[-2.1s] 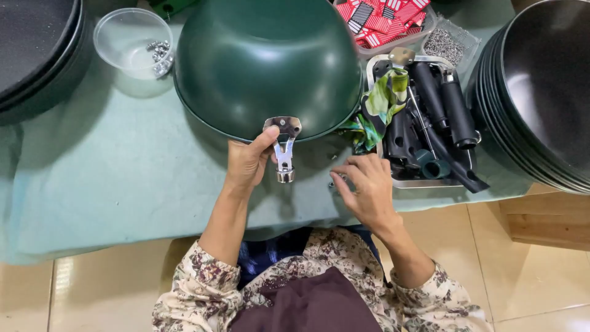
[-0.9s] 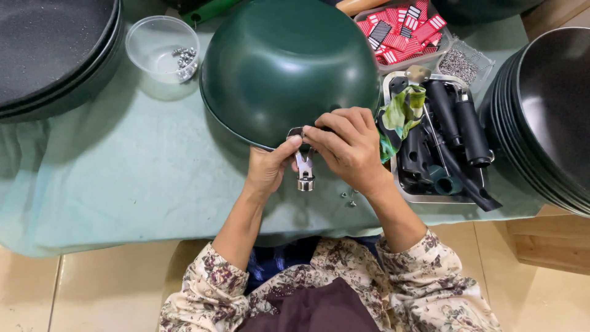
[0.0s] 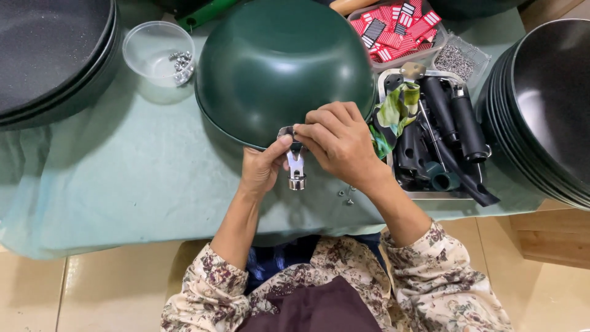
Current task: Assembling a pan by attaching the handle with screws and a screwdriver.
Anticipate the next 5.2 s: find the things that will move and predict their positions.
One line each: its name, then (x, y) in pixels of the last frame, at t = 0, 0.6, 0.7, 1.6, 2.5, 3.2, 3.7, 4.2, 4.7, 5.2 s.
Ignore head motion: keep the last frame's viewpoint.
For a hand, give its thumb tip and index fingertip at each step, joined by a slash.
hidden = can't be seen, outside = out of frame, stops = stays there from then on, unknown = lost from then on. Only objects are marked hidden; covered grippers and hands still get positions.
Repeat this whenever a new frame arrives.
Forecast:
small silver screw: (343, 166) (343, 166) (343, 166) (343, 166) (343, 166) (343, 166) (343, 166) (342, 168) (333, 160) (324, 152)
right hand: (296, 130)/(297, 128) (294, 129)/(304, 128) (293, 140)/(300, 126) (304, 128)/(294, 123) (338, 134)/(304, 138) (299, 130)/(298, 131) (349, 161)/(351, 157) (344, 165)/(344, 165) (301, 145)/(301, 140) (297, 147)/(295, 140)

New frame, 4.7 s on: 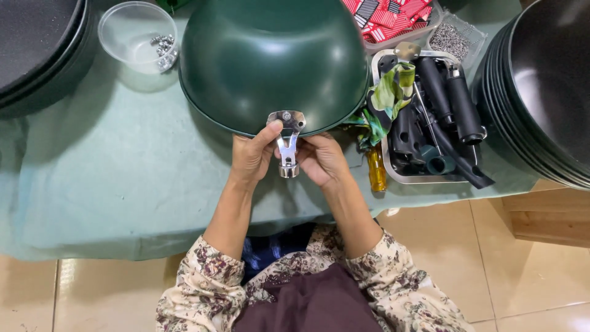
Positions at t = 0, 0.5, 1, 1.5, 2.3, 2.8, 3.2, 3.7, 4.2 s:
small silver nut: (346, 173) (346, 173) (346, 173) (346, 173) (349, 176) (304, 126) stops
small silver screw: (327, 144) (317, 135) (304, 125) (305, 124) (303, 125) hidden hidden hidden hidden
right hand: (293, 130)/(293, 124) (289, 132)/(287, 125) (301, 141)/(301, 128) (364, 162)/(358, 144) (347, 176)/(350, 172) (307, 129)/(310, 123) (301, 127)/(307, 125) (302, 132)/(305, 127) (338, 137)/(311, 132)

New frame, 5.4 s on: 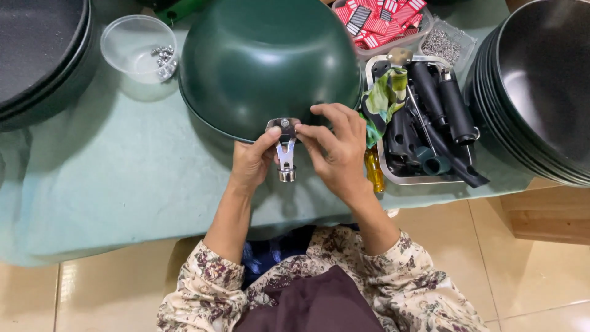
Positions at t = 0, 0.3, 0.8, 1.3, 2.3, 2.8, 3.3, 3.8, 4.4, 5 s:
small silver nut: (334, 182) (334, 182) (334, 182) hidden hidden hidden (335, 183) (323, 147) (269, 116) hidden
small silver screw: (343, 189) (343, 189) (343, 190) hidden hidden (273, 123) (272, 121) (271, 120) hidden hidden
left hand: (281, 126)/(280, 125) (281, 126)/(280, 120) (267, 131)/(269, 116) (276, 131)/(276, 113) (273, 129)/(273, 118) (272, 129)/(270, 121) (271, 130)/(269, 121) (269, 128)/(268, 118) (273, 129)/(273, 122) (275, 130)/(277, 126)
right hand: (300, 130)/(298, 128) (339, 162)/(335, 158) (343, 191)/(340, 188) (297, 135)/(303, 137) (287, 111)/(283, 105) (318, 130)/(317, 125) (336, 185)/(337, 177) (325, 146)/(324, 139) (265, 120)/(268, 119) (270, 118)/(269, 116)

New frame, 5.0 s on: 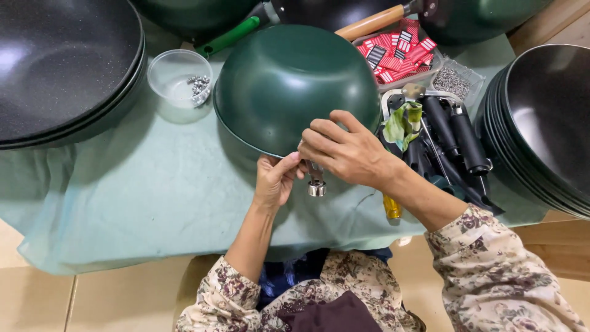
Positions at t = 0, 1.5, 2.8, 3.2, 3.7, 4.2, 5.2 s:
right hand: (303, 147)/(301, 144) (302, 152)/(307, 147) (326, 144)/(308, 148) (336, 144)/(305, 146) (327, 145)/(312, 151) (325, 141)/(313, 149) (349, 156)/(340, 158)

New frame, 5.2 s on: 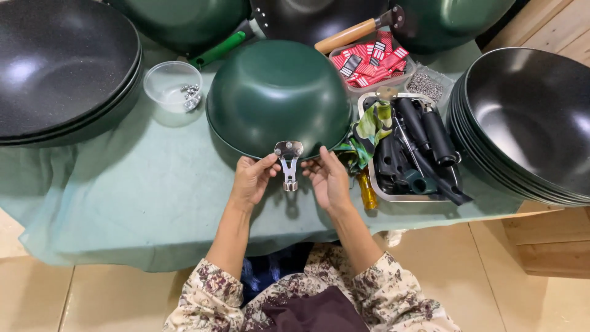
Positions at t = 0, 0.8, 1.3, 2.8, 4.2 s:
green wok with speckled black interior: (279, 100) (280, 105) (281, 103) (280, 114) (282, 113)
chrome handle bracket: (289, 165) (285, 171) (244, 161) (178, 110) (183, 106)
small silver nut: (289, 145) (283, 151) (244, 136) hidden hidden
left hand: (274, 159)/(275, 156) (253, 167)/(229, 124) (212, 135)/(192, 102) (220, 153)/(220, 150) (349, 181)/(357, 175)
right hand: (324, 150)/(316, 152) (320, 155)/(314, 156) (314, 150)/(313, 142) (350, 164)/(362, 139) (360, 204)/(366, 191)

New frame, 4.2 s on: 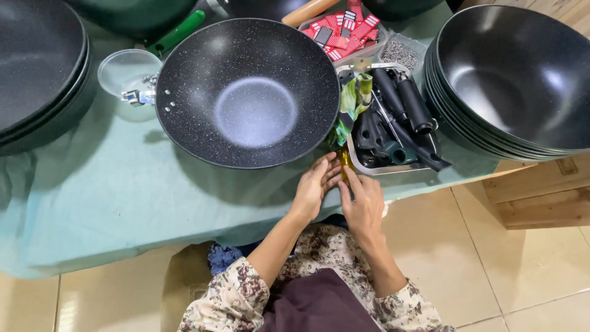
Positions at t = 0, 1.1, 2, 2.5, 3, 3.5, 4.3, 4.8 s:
green wok with speckled black interior: (248, 94) (248, 94) (263, 103) stops
yellow-handled screwdriver: (344, 161) (309, 139) (217, 76) stops
left hand: (327, 160)/(335, 153) (271, 142)/(285, 126) (168, 108)/(166, 107) stops
right hand: (341, 182)/(345, 168) (367, 152)/(359, 132) (256, 64)/(245, 54) (261, 66)/(251, 57) (260, 69)/(248, 56) (258, 66)/(256, 61) (258, 62)/(258, 61) (260, 71)/(256, 57)

